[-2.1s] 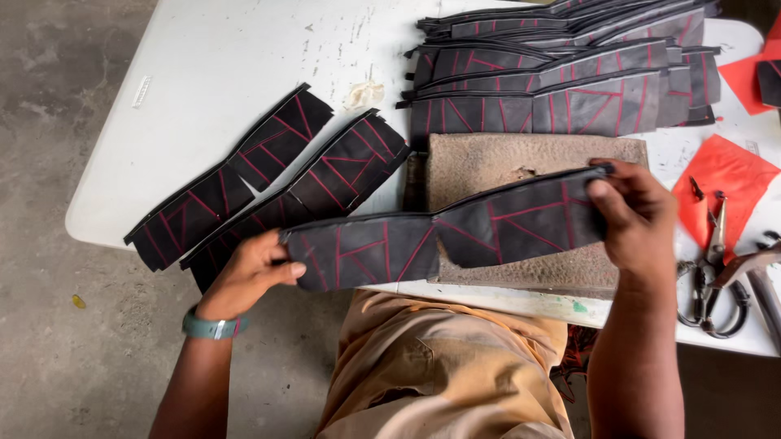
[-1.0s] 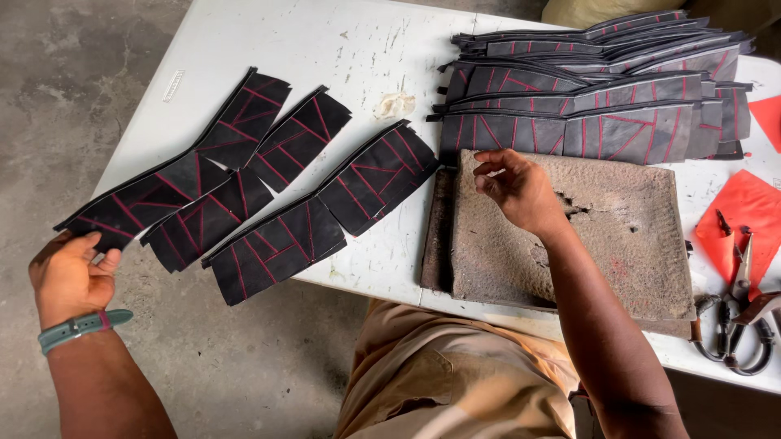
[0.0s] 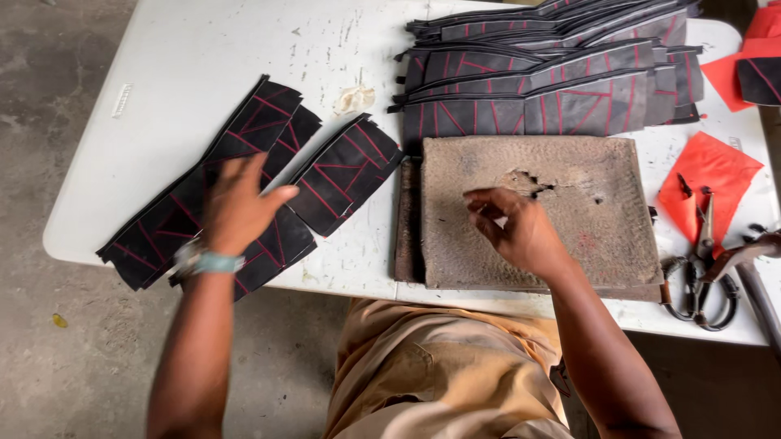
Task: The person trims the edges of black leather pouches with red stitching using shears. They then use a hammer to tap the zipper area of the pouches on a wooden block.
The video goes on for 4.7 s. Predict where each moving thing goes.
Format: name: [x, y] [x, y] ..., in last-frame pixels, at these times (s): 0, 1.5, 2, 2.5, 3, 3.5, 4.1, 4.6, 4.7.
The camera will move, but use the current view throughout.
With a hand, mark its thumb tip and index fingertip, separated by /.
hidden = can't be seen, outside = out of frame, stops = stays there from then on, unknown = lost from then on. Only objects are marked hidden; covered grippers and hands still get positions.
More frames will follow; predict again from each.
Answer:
black leather zipper panel with red stitching and orange lining: [299, 210] [259, 178] [362, 151] [507, 150] [545, 170] [620, 192] [612, 196] [610, 200] [605, 199]
large metal shears with black handles: [703, 259] [705, 277] [732, 313] [726, 282] [656, 283] [603, 268] [631, 265] [612, 263] [608, 263]
left hand: [288, 193]/[256, 157] [250, 153]/[236, 136] [357, 153]/[360, 130] [476, 148]/[486, 102] [506, 162]/[521, 123] [574, 181]/[591, 141] [573, 184]/[585, 144] [570, 192]/[579, 180] [568, 193]/[575, 188]
right hand: [474, 215]/[471, 195] [686, 305]/[710, 310] [703, 303]/[704, 318] [671, 288]/[651, 288] [585, 298]/[581, 306] [525, 281]/[529, 247] [532, 271]/[554, 204] [529, 263]/[533, 223] [529, 265]/[533, 222]

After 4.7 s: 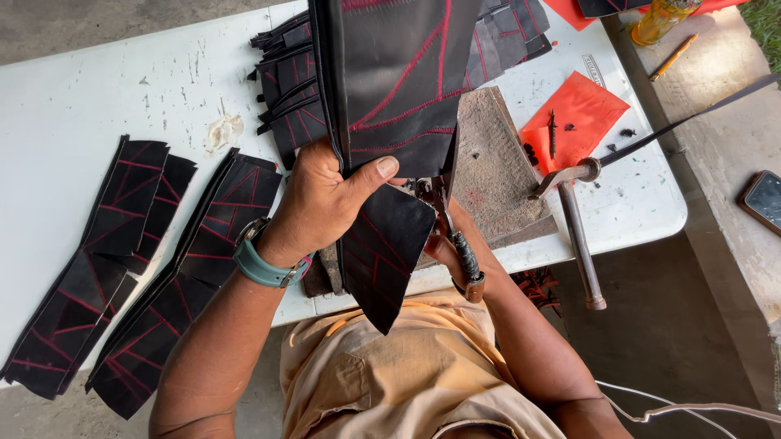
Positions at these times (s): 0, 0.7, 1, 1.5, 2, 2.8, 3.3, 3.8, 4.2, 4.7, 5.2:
black leather zipper panel with red stitching and orange lining: [393, 165] [389, 170] [407, 148] [428, 107] [417, 162] [443, 242] [430, 251] [429, 233] [404, 228] [396, 150] [360, 172]
large metal shears with black handles: [447, 217] [446, 219] [466, 218] [467, 206] [477, 202] [473, 203] [464, 211] [485, 186] [489, 142] [538, 141] [457, 211]
left hand: [393, 163]/[401, 155] [390, 170]/[398, 161] [368, 130]/[360, 78] [456, 163]/[447, 92] [459, 155]/[438, 81] [487, 170]/[469, 168] [462, 178]/[443, 192] [441, 164]/[427, 174] [437, 167]/[425, 162] [305, 123]/[352, 98] [381, 137]/[402, 73]
right hand: [414, 236]/[416, 192] [420, 242]/[416, 202] [432, 243]/[421, 215] [442, 241]/[438, 209] [447, 237]/[449, 217] [440, 230]/[425, 212] [421, 229]/[411, 219] [457, 212]/[442, 201] [448, 193]/[452, 170] [475, 184]/[476, 173] [442, 255]/[437, 234]

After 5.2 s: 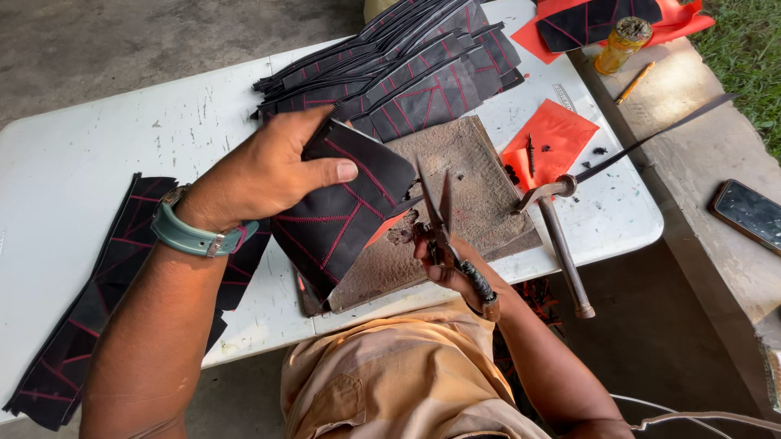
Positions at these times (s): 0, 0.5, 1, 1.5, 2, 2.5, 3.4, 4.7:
black leather zipper panel with red stitching and orange lining: [342, 201] [333, 224] [330, 228] [333, 230] [335, 233] [366, 169] [373, 136] [377, 138]
large metal shears with black handles: [442, 234] [432, 233] [430, 237] [435, 237] [433, 241] [455, 224] [447, 233] [447, 233]
left hand: [358, 170]/[374, 115] [361, 194]/[362, 174] [362, 201]/[367, 179] [366, 200]/[369, 180] [365, 206]/[361, 189] [414, 233]/[425, 214] [405, 179]/[398, 155] [414, 188]/[405, 161]
right hand: [430, 276]/[424, 257] [429, 279]/[417, 247] [438, 286]/[414, 248] [439, 278]/[434, 256] [436, 280]/[440, 265] [442, 263]/[446, 250] [441, 276]/[430, 247] [440, 279]/[430, 257]

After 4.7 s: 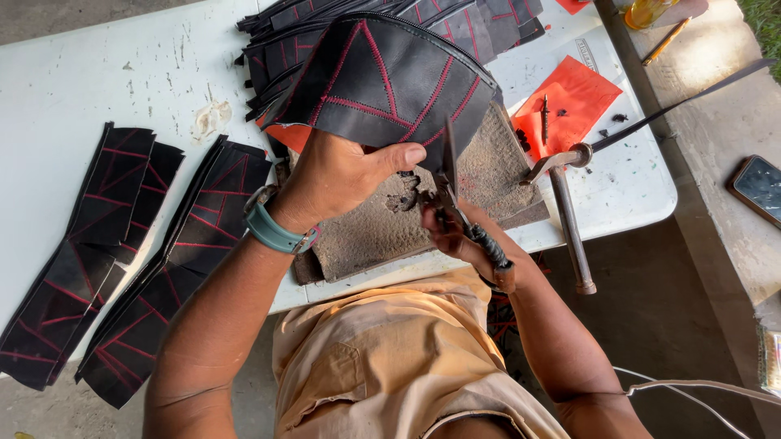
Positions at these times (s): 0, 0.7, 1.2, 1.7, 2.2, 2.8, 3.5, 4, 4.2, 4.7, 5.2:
black leather zipper panel with red stitching and orange lining: [381, 88] [374, 88] [367, 111] [360, 113] [406, 117] [425, 236] [408, 227] [390, 227] [404, 208] [369, 211] [374, 221]
large metal shears with black handles: [449, 201] [447, 193] [445, 195] [442, 197] [452, 209] [515, 155] [525, 138] [494, 151] [483, 156] [494, 152] [468, 136]
left hand: [421, 150]/[411, 118] [412, 145]/[409, 110] [422, 157]/[421, 149] [407, 163]/[407, 146] [405, 142]/[376, 87] [435, 187]/[427, 153] [416, 195]/[404, 159] [417, 190]/[418, 156] [421, 174]/[416, 140] [406, 163]/[411, 126] [423, 176]/[426, 143]
right hand: [440, 250]/[429, 225] [434, 250]/[408, 214] [425, 243]/[403, 209] [425, 242]/[412, 214] [434, 245]/[427, 228] [472, 204]/[456, 175] [468, 172]/[468, 166] [449, 173]/[457, 169] [455, 159]/[466, 167] [445, 171]/[447, 168] [440, 155]/[441, 152]

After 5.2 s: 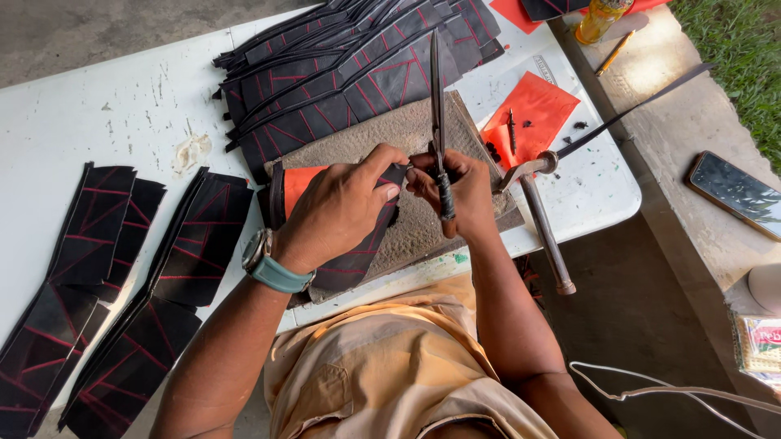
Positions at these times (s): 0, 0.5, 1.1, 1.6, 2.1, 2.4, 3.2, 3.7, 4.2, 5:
black leather zipper panel with red stitching and orange lining: [354, 238] [368, 247] [340, 180] [319, 154] [303, 108] [318, 118] [326, 120] [319, 113] [310, 139] [290, 120]
large metal shears with black handles: [439, 149] [406, 156] [447, 152] [454, 148] [422, 222] [416, 223] [416, 215] [416, 206] [463, 147] [384, 201]
left hand: [395, 191]/[396, 159] [386, 196]/[386, 174] [420, 230]/[397, 196] [374, 177]/[372, 166] [342, 150]/[343, 134] [365, 163]/[365, 152] [378, 175]/[376, 167] [359, 160]/[357, 147] [361, 169]/[364, 154] [341, 148]/[330, 122]
right hand: [414, 169]/[415, 166] [400, 171]/[423, 163] [426, 171]/[428, 181] [407, 186]/[407, 193] [422, 256]/[413, 249] [408, 263]/[400, 248] [408, 259]/[404, 239] [403, 244]/[404, 228] [390, 194]/[418, 179] [371, 245]/[369, 224]

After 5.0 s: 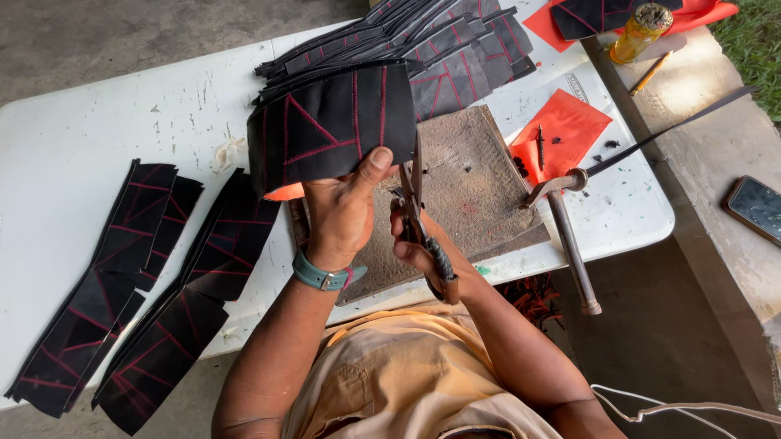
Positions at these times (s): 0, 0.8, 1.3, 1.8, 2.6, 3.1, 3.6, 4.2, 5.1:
black leather zipper panel with red stitching and orange lining: [332, 128] [332, 151] [327, 163] [405, 135] [401, 147] [377, 231] [398, 250] [393, 224] [215, 280]
large metal shears with black handles: [412, 210] [419, 208] [419, 225] [434, 225] [458, 206] [452, 206] [508, 169] [540, 167] [498, 194]
left hand: [378, 156]/[369, 131] [391, 171]/[386, 153] [416, 234]/[408, 218] [443, 118]/outside [396, 137]/[355, 125] [432, 168]/[449, 143] [414, 200]/[418, 178] [364, 251]/[358, 245] [255, 232]/[217, 218]
right hand: [398, 251]/[397, 231] [407, 253]/[393, 227] [408, 255]/[400, 234] [418, 269]/[413, 242] [443, 235]/[427, 229] [435, 252]/[414, 219] [496, 216]/[449, 191] [488, 189]/[485, 157] [486, 230]/[474, 219]

